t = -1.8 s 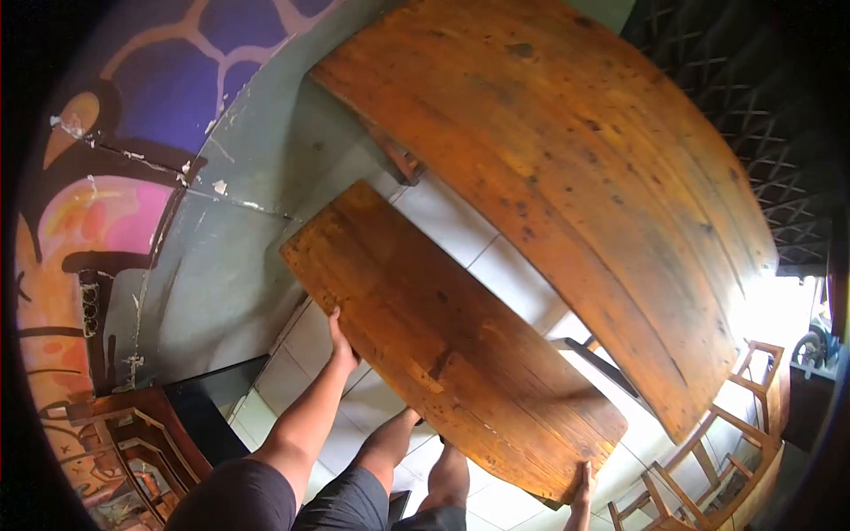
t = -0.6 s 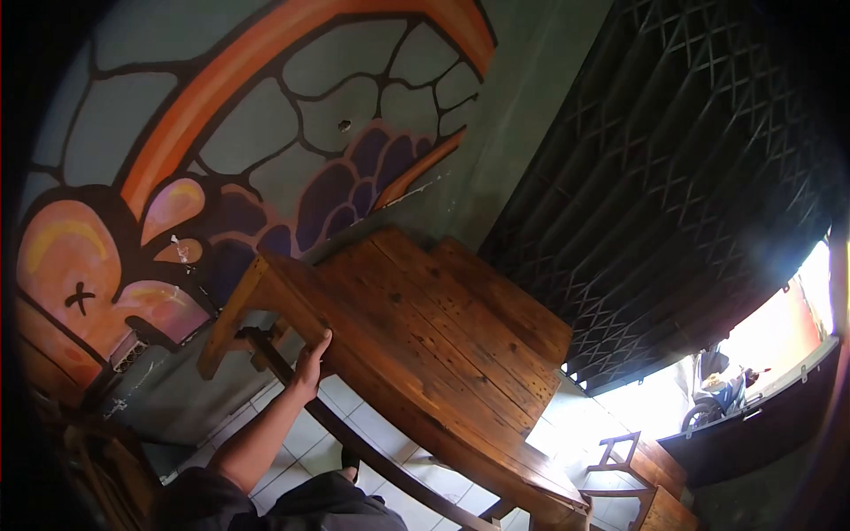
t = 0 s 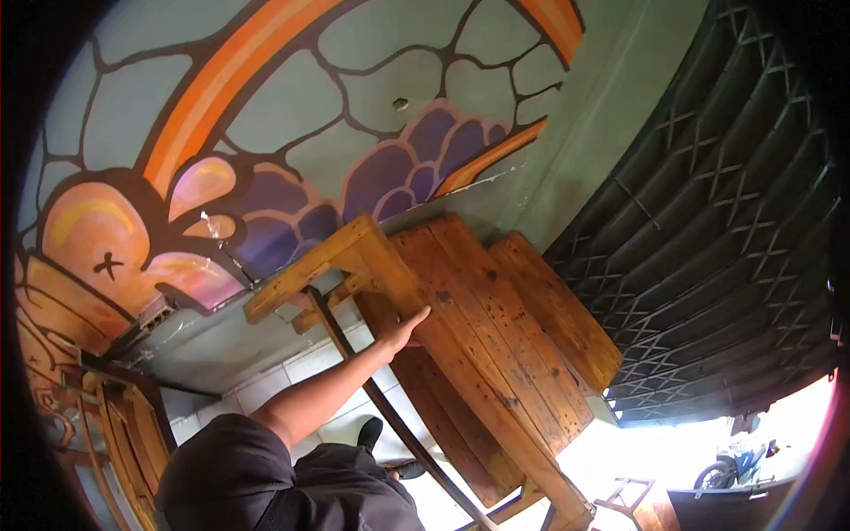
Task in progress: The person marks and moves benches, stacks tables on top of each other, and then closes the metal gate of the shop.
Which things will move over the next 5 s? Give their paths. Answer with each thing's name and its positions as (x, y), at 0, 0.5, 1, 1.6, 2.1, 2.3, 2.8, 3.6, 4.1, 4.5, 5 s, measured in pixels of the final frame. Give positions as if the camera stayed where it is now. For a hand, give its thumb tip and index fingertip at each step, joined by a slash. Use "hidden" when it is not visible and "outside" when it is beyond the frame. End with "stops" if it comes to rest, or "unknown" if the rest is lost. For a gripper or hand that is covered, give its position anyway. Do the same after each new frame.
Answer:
long wooden bench: (452, 365) (464, 380) (481, 403) (493, 412) (496, 387) (506, 387) (503, 369) (463, 379) (486, 408) stops
small black marker: hidden hidden outside (464, 504) (481, 492) (518, 476) hidden hidden outside outside outside
left hand: (429, 307)/(417, 307) (437, 311)/(442, 304) (431, 295)/(425, 284) (370, 406)/(385, 396) (389, 396)/(397, 392) (420, 383)/(433, 373) (477, 319)/(504, 314) (434, 317)/(469, 306) (436, 520)/(433, 517) outside outside
right hand: (594, 501)/(593, 494) outside outside (470, 498)/(474, 499) (477, 495)/(481, 495) (508, 476)/(517, 476) (568, 425)/(577, 409) (494, 431)/(530, 411) outside outside outside

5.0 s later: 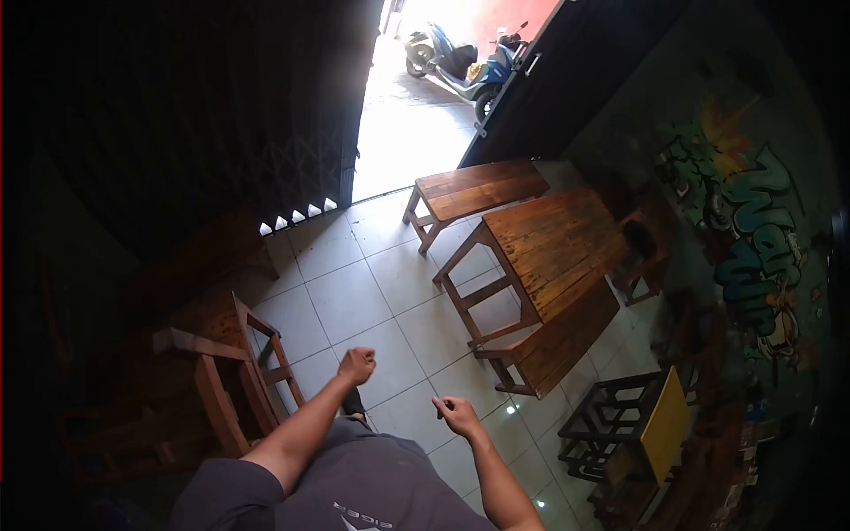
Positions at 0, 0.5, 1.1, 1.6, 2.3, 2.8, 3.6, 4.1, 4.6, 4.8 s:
wooden plank table: (199, 339) (199, 339) (199, 339) (199, 339) (199, 339) (160, 366) (171, 378) (177, 401) (173, 408) (181, 401)
small black marker: (446, 404) (459, 330) (379, 225) (336, 198) (319, 397) hidden hidden hidden hidden hidden
left hand: (372, 361)/(367, 361) (315, 318)/(310, 320) (323, 365)/(324, 366) (278, 305)/(279, 308) (313, 407)/(317, 399) (296, 476)/(298, 470) (320, 470)/(314, 463) (345, 468)/(322, 468) (341, 480)/(328, 482) (334, 385)/(339, 393)
right hand: (434, 399)/(440, 413) (450, 322)/(452, 336) (367, 224)/(376, 232) (327, 199)/(337, 206) (233, 220)/(243, 218) (205, 314)/(208, 305) (224, 310)/(218, 298) (220, 339)/(216, 331) (219, 352)/(218, 343) (248, 303)/(242, 298)

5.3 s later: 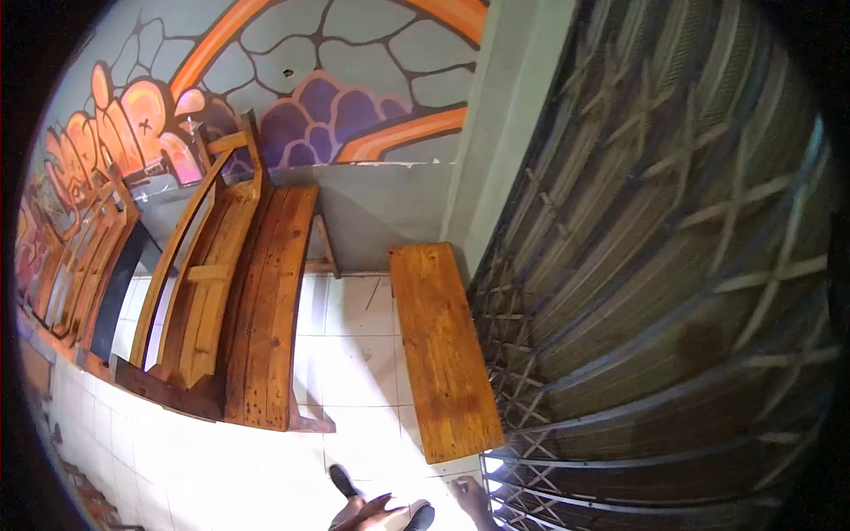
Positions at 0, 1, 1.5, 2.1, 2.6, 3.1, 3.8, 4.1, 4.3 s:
wooden bench: (445, 348) (441, 355) (405, 369) (394, 362) (394, 362) (399, 361) (394, 375) (393, 381) (384, 375)
small black marker: hidden hidden (403, 475) (323, 483) hidden hidden hidden hidden hidden
left hand: (390, 511)/(396, 500) (453, 475)/(445, 478) (404, 469)/(388, 464) (332, 481)/(324, 479) (359, 481)/(350, 494) (342, 456)/(354, 474) (339, 469)/(344, 496) (344, 506)/outside (324, 500)/(329, 530)
right hand: (451, 483)/(459, 480) (480, 416)/(495, 407) (434, 439)/(440, 435) (408, 366)/(414, 377) (424, 279)/(433, 278) (415, 259)/(430, 255) (409, 269)/(418, 258) (408, 253)/(418, 243) (401, 237)/(408, 224)

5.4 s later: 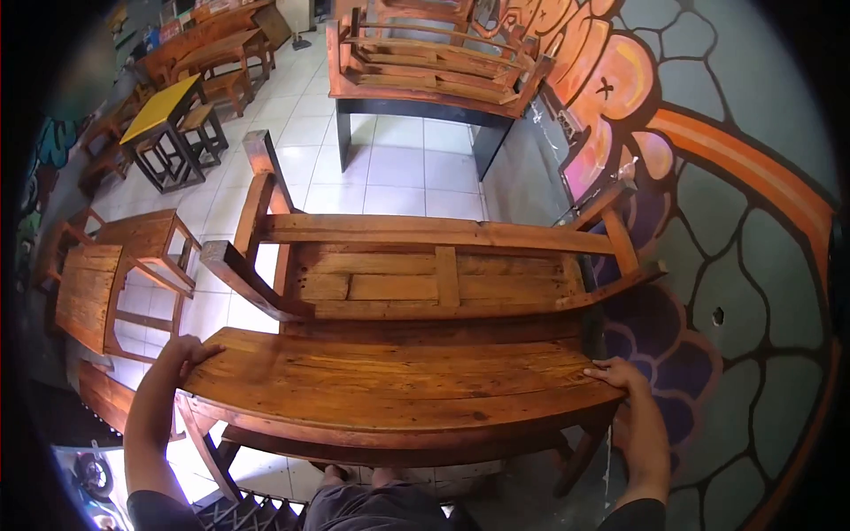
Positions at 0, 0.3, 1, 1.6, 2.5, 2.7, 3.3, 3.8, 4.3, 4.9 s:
wooden bench: (405, 392) (407, 384) (404, 375) (425, 377) (413, 355) (416, 355) (424, 365) (426, 369) (429, 403) (445, 387)
left hand: (220, 359)/(196, 365) (226, 342)/(205, 346) (315, 411)/(281, 356) (313, 421)/(281, 359) (335, 473)/(327, 451) (332, 465)/(328, 460) (336, 459)/(329, 460) (342, 468)/(328, 452) (350, 467)/(337, 436) (379, 422)/(369, 381)
right hand: (588, 374)/(599, 364) (587, 358)/(598, 354) (604, 341)/(605, 336) (403, 475)/(414, 441) (412, 470)/(422, 449) (423, 477)/(429, 456) (436, 461)/(447, 450) (440, 459)/(446, 448) (441, 442)/(444, 444) (477, 398)/(475, 406)

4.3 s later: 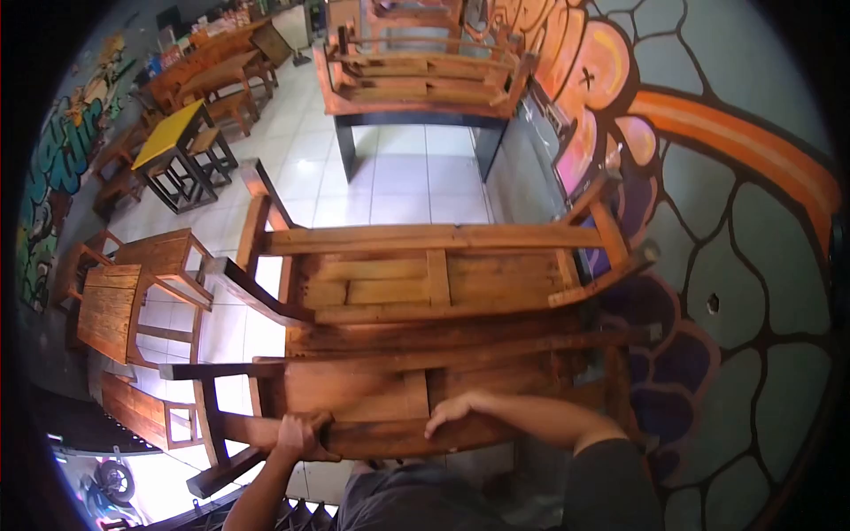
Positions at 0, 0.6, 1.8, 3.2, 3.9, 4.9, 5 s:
wooden bench: (418, 398) (434, 383) (218, 388) stops
small black marker: hidden hidden hidden (175, 409) (126, 397) (93, 354) (94, 354)
left hand: (338, 454)/(327, 425) (363, 413)/(355, 375) (338, 469)/(334, 474) (149, 436)/(154, 454) (108, 417)/(112, 432) (90, 401)/(93, 413) (89, 400)/(93, 411)
right hand: (424, 434)/(430, 438) (454, 392)/(458, 401) (373, 447)/(390, 445) (165, 384)/(170, 393) (121, 382)/(122, 384) (89, 341)/(92, 345) (91, 341)/(93, 344)

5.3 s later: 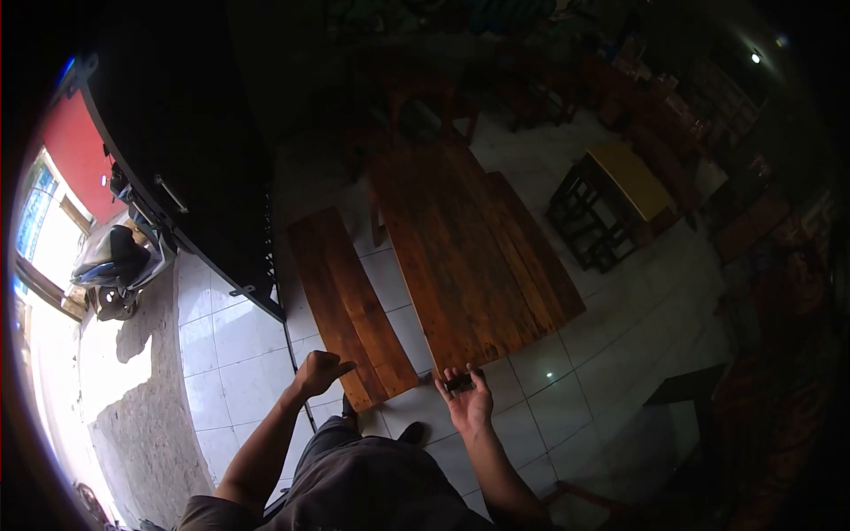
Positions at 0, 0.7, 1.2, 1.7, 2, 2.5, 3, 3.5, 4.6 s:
small black marker: (458, 382) (381, 352) (393, 356) (368, 309) (326, 267) (343, 265) (346, 242) (336, 209) (330, 207)
left hand: (351, 366)/(332, 375) (298, 290)/(279, 292) (339, 311)/(318, 301) (318, 277)/(300, 272) (314, 230)/(304, 230) (310, 248)/(303, 246) (311, 245)/(305, 224) (305, 255)/(307, 227) unknown
right hand: (473, 371)/(469, 366) (388, 349)/(387, 346) (396, 350)/(399, 345) (369, 303)/(371, 302) (328, 261)/(332, 263) (342, 259)/(346, 263) (343, 242)/(345, 238) (333, 208)/(336, 208) (328, 207)/(330, 205)

